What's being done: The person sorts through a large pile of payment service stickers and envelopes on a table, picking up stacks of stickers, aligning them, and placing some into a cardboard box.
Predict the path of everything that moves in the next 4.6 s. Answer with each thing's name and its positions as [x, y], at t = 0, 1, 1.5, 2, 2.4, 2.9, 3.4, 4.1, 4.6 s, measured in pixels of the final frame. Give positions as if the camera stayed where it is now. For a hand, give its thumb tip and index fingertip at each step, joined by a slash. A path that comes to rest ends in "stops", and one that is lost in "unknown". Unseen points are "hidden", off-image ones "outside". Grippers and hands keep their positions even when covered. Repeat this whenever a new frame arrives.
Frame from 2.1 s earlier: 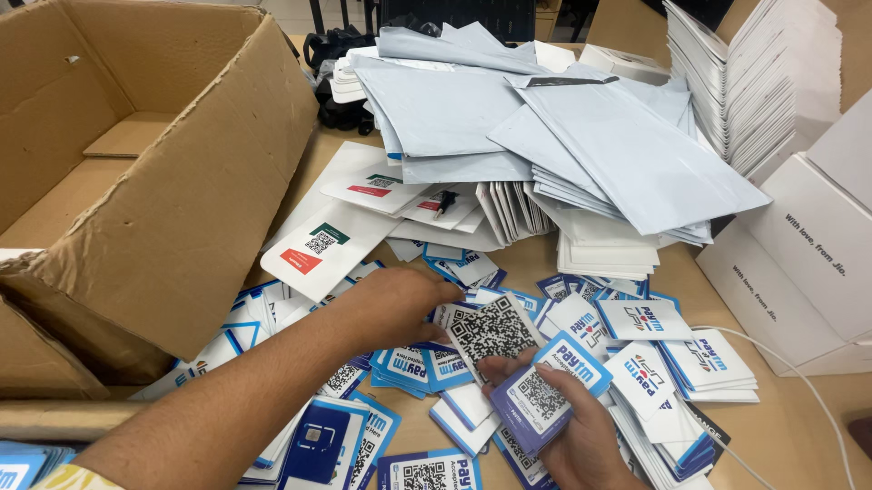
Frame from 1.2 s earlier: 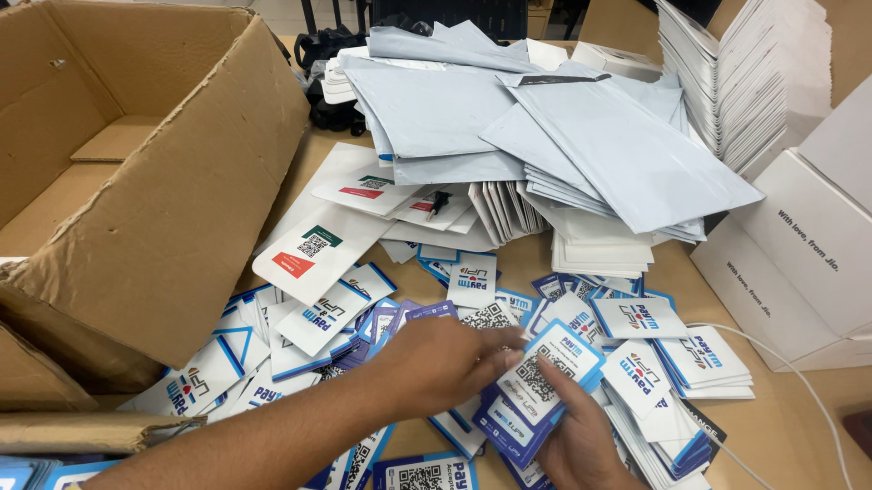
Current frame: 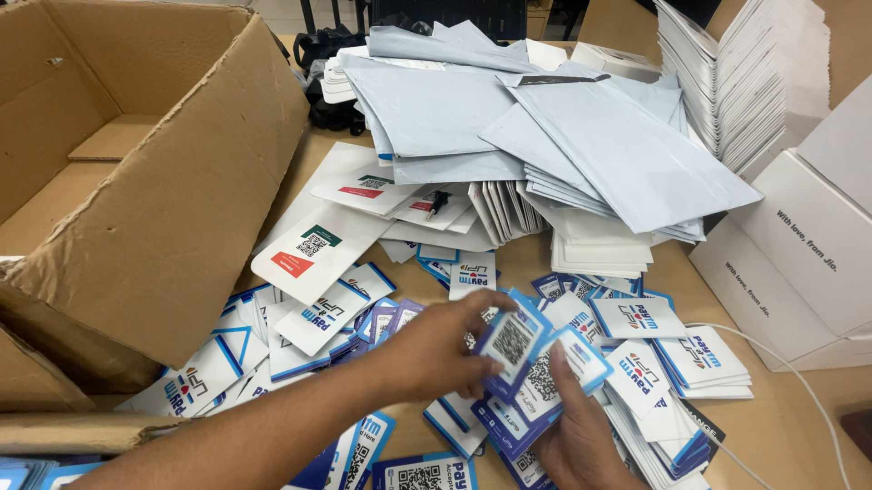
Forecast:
stack of blue Paytm QR stickers: [542, 388] [529, 384] [528, 383] [528, 395] [539, 371] [530, 406] [516, 407] [513, 386] [523, 372]
small bunch of Paytm QR stickers: [404, 360] [411, 347] [429, 308] [516, 327] [540, 355] hidden hidden hidden hidden
blue Paytm QR sticker: [510, 342] [523, 373] [522, 373] hidden hidden hidden hidden hidden hidden
left hand: [498, 368]/[516, 307] [396, 381]/[438, 289] [443, 288]/[456, 257] [504, 323]/[503, 273] [519, 356]/[511, 328] outside/[590, 376] outside/[563, 332] [518, 465]/[557, 313] [526, 447]/[543, 292]
right hand: [563, 347]/[530, 346] [547, 354]/[508, 355] [544, 356]/[519, 351] [525, 372]/[528, 351] [536, 365]/[542, 340] [545, 377]/[524, 351] [557, 389]/[516, 371] [497, 429]/[520, 346] [529, 389]/[529, 363]

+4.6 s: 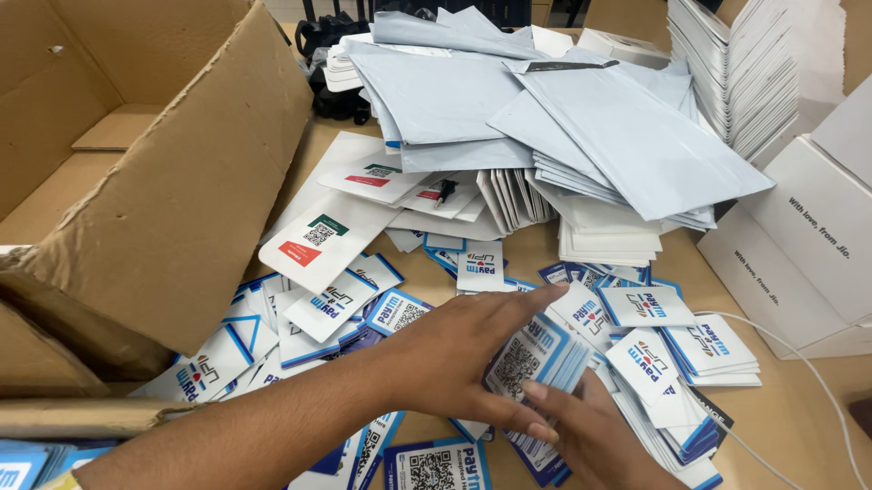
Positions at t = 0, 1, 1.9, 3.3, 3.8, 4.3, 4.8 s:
stack of blue Paytm QR stickers: [531, 365] [223, 413] outside hidden hidden hidden hidden
stack of blue Paytm QR stickers: hidden hidden hidden hidden [383, 431] [483, 435] [536, 394]
dark blue SIM card holder: hidden hidden hidden [345, 441] [372, 413] [468, 409] [500, 352]
left hand: [537, 438]/[552, 285] outside/[274, 320] outside outside/[360, 383] [325, 489]/[394, 362] [464, 475]/[487, 373] [493, 398]/[486, 367]
right hand: [538, 381]/[536, 356] [194, 477]/[205, 394] outside outside/[444, 405] [450, 481]/[450, 395] [513, 417]/[476, 382] [548, 386]/[506, 368]

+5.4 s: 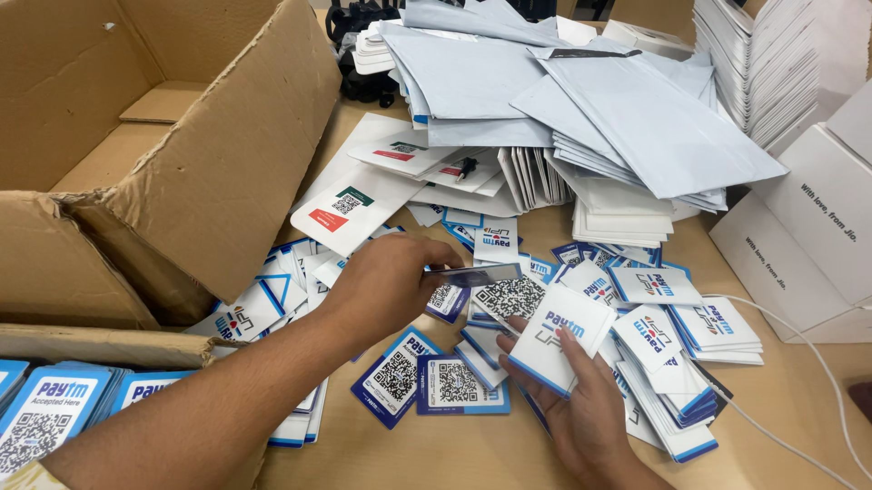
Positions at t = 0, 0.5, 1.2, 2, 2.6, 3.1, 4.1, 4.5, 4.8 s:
stack of blue Paytm QR stickers: [560, 336] [541, 337] [516, 352] [576, 298] [587, 306] [593, 308] stops
dark blue SIM card holder: [470, 276] [449, 430] hidden hidden hidden hidden hidden hidden hidden
white card with large QR code: [511, 298] [511, 298] [511, 298] [511, 298] [514, 284] [562, 269] [553, 271] stops
left hand: [443, 279]/[461, 265] [504, 292]/[510, 288] [509, 320]/[525, 286] [498, 393]/[480, 320] [493, 368]/[487, 270] [514, 303]/[553, 264] [504, 324]/[461, 280] [507, 279]/[486, 232] [485, 256]/[506, 198]
right hand: [569, 323]/[538, 314] [581, 315]/[529, 315] [503, 386]/[544, 284] [583, 303]/[573, 294] [592, 308]/[585, 296] [599, 309]/[597, 293] stops

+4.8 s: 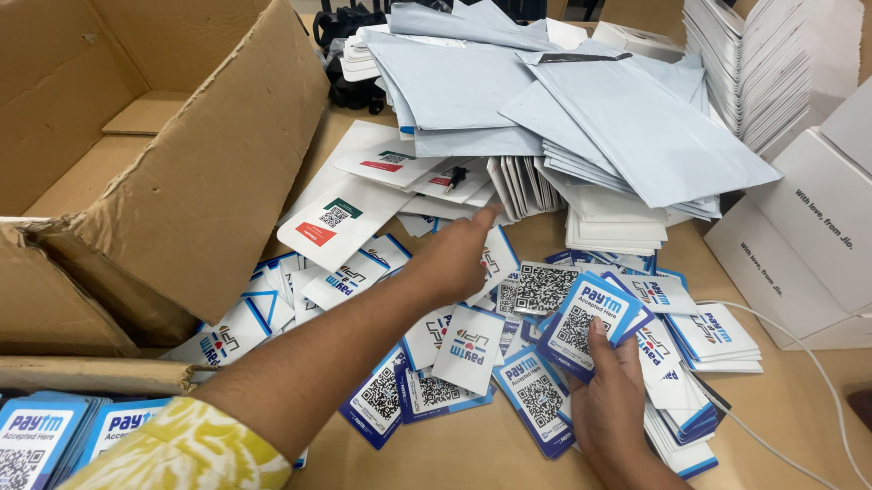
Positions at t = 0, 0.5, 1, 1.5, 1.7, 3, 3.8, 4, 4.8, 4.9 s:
stack of blue Paytm QR stickers: [590, 325] [586, 326] [589, 327] [554, 351] [535, 360] [560, 344] stops
bunch of Paytm UPI stickers: [463, 348] [451, 350] [454, 352] [444, 351] [447, 369] [444, 329] [481, 339] [488, 341] [445, 300] [450, 302]
left hand: [476, 272]/[496, 212] [454, 354]/[492, 329] [484, 335]/[504, 316] [415, 352]/[406, 291] [428, 388]/[424, 313] [432, 323]/[393, 326] [457, 387]/[507, 285] [463, 381]/[508, 292] [433, 321]/[454, 277] [467, 308]/[473, 249]
right hand: [600, 326]/[595, 307] [595, 324]/[590, 306] [599, 326]/[592, 307] [572, 340]/[548, 320] [554, 347]/[530, 335] [580, 336]/[560, 317] stops

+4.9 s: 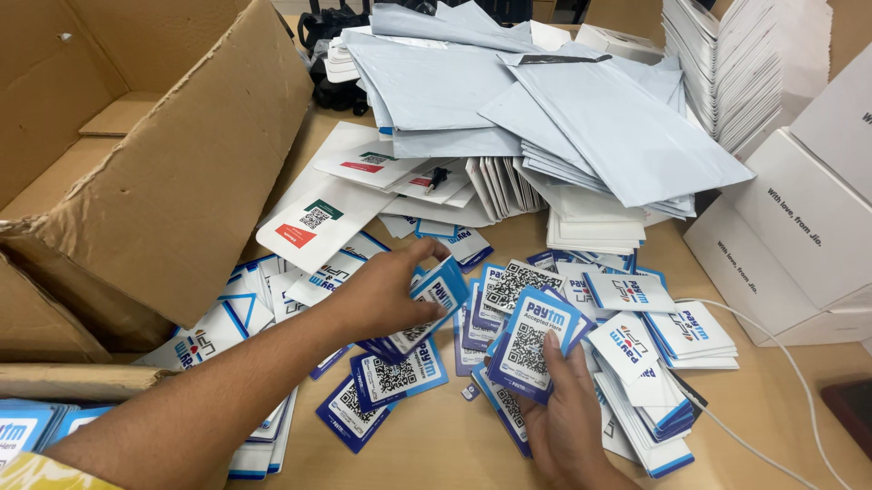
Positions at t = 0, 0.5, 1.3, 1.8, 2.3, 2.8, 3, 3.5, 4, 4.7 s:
stack of blue Paytm QR stickers: [535, 344] [517, 354] [521, 361] [509, 363] [500, 378] [500, 372] [489, 363] [474, 329] [515, 311] [509, 345]
bunch of Paytm UPI stickers: [428, 305] [476, 323] [458, 346] [461, 264] [478, 294] [463, 323] [468, 355] [465, 332] hidden hidden
left hand: [444, 311]/[450, 252] [491, 296]/[479, 251] [478, 341]/[479, 288] [460, 244]/[425, 178] [485, 277]/[476, 206] [474, 301]/[479, 248] [489, 341]/[495, 260] [477, 323]/[468, 289] [505, 300]/[482, 274] [468, 358]/[483, 313]
right hand: [553, 336]/[540, 316] [524, 343]/[507, 323] [527, 349]/[522, 321] [523, 348]/[495, 336] [520, 354]/[492, 339] [525, 354]/[500, 345] [523, 353]/[501, 344] [570, 336]/[562, 308] [533, 344]/[540, 312] [502, 361]/[528, 318]

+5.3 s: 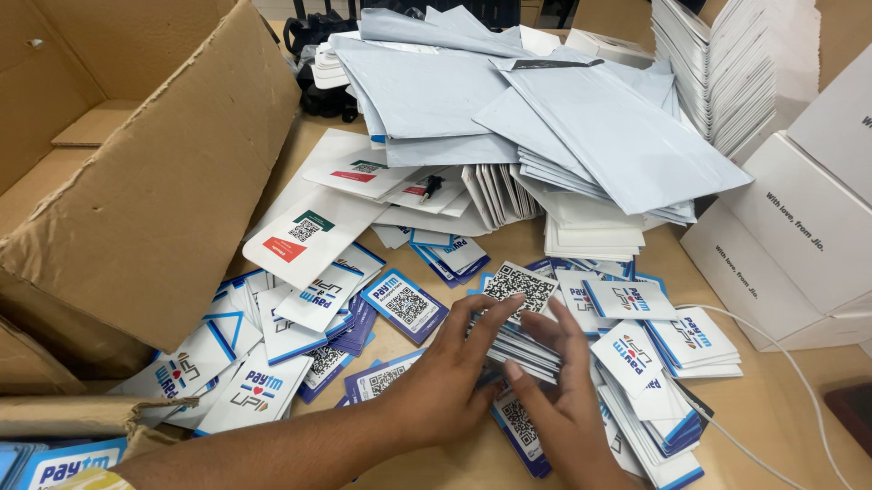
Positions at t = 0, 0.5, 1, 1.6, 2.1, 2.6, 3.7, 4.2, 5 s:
stack of blue Paytm QR stickers: [520, 350] [526, 357] [512, 330] [553, 383] [518, 403] [509, 406] outside outside outside
left hand: [497, 392]/[516, 296] [502, 376]/[513, 327] [507, 352]/[499, 321] [514, 350]/[484, 306] [479, 456]/[559, 323] [480, 468]/[550, 338] outside outside [333, 465]/[290, 425]
right hand: [514, 368]/[552, 303] [519, 367]/[528, 341] [540, 362]/[596, 299] [551, 368]/[526, 341] [540, 391]/[526, 344] [530, 381]/[506, 367] outside outside [438, 440]/[434, 362]

